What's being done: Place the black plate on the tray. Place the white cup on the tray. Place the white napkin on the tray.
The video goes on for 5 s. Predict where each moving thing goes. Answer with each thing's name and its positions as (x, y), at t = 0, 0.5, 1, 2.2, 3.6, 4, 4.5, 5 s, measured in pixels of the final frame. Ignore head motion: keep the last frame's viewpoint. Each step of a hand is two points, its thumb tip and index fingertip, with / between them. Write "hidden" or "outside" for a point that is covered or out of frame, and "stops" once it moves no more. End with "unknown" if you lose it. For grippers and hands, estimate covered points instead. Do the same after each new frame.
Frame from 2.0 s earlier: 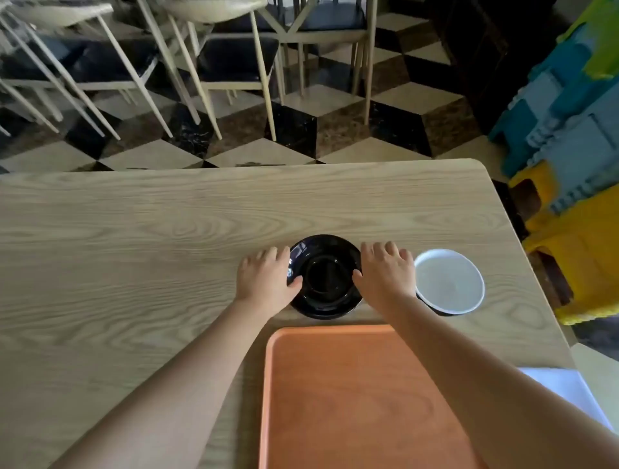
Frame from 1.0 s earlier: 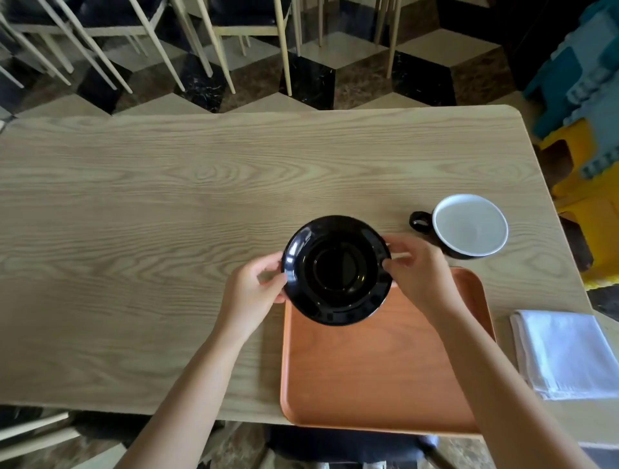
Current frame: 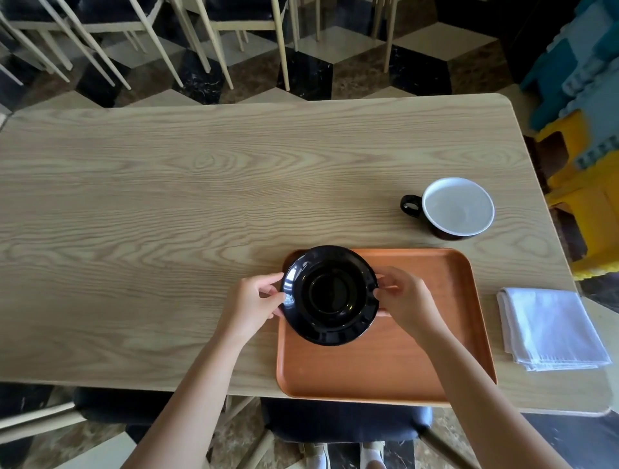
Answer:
white cup with black exterior: (458, 208) (458, 208) (451, 209) (448, 265) stops
folded white napkin: (551, 329) (551, 329) (551, 329) (551, 329) (551, 329) (554, 356) (465, 357) (452, 356)
left hand: (282, 295)/(282, 271) (364, 230)/(363, 202) (433, 232)/(428, 200) (431, 302)/(414, 272) (541, 407)/(548, 354) (541, 433)/(544, 377) (434, 391)/(470, 365) (432, 394)/(442, 370)
right hand: (380, 294)/(364, 270) (454, 251)/(456, 222) (457, 241)/(472, 208) (466, 304)/(469, 260) (592, 356)/(593, 329) (592, 353)/(588, 332) (491, 355)/(486, 339) (484, 379)/(483, 347)

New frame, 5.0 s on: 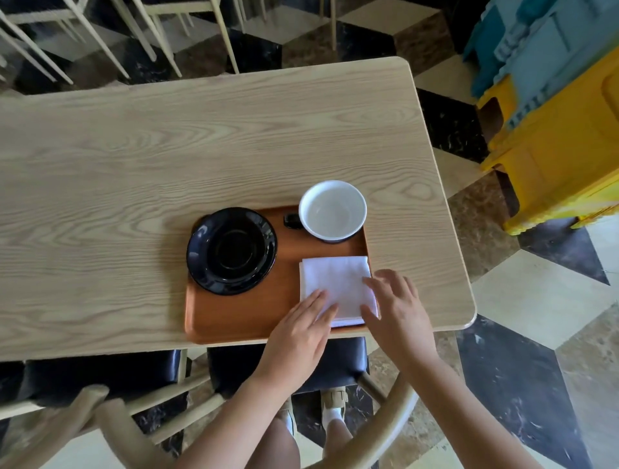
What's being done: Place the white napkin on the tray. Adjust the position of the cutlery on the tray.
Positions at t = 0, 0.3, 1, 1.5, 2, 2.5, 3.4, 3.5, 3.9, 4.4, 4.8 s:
black plate: (231, 250) (231, 250) (231, 250) (234, 255) (235, 276) stops
white cup with black exterior: (332, 211) (332, 211) (332, 211) (332, 211) (332, 211) (332, 211) (334, 212) (331, 215) (320, 221) stops
left hand: (324, 326)/(333, 305) (331, 340)/(331, 304) (241, 305)/(235, 275) (211, 309)/(214, 291) (208, 339)/(213, 312) (215, 313)/(215, 292) (304, 214)/(301, 192) (301, 217)/(298, 196) (289, 225)/(287, 202) (307, 281)/(312, 255) (326, 313)/(328, 282)
right hand: (367, 308)/(366, 281) (353, 315)/(350, 285) (287, 297)/(274, 270) (264, 297)/(261, 289) (262, 323)/(261, 308) (262, 296)/(266, 292) (362, 217)/(359, 189) (361, 218)/(355, 191) (350, 222)/(343, 197) (355, 280)/(354, 256) (348, 302)/(348, 278)

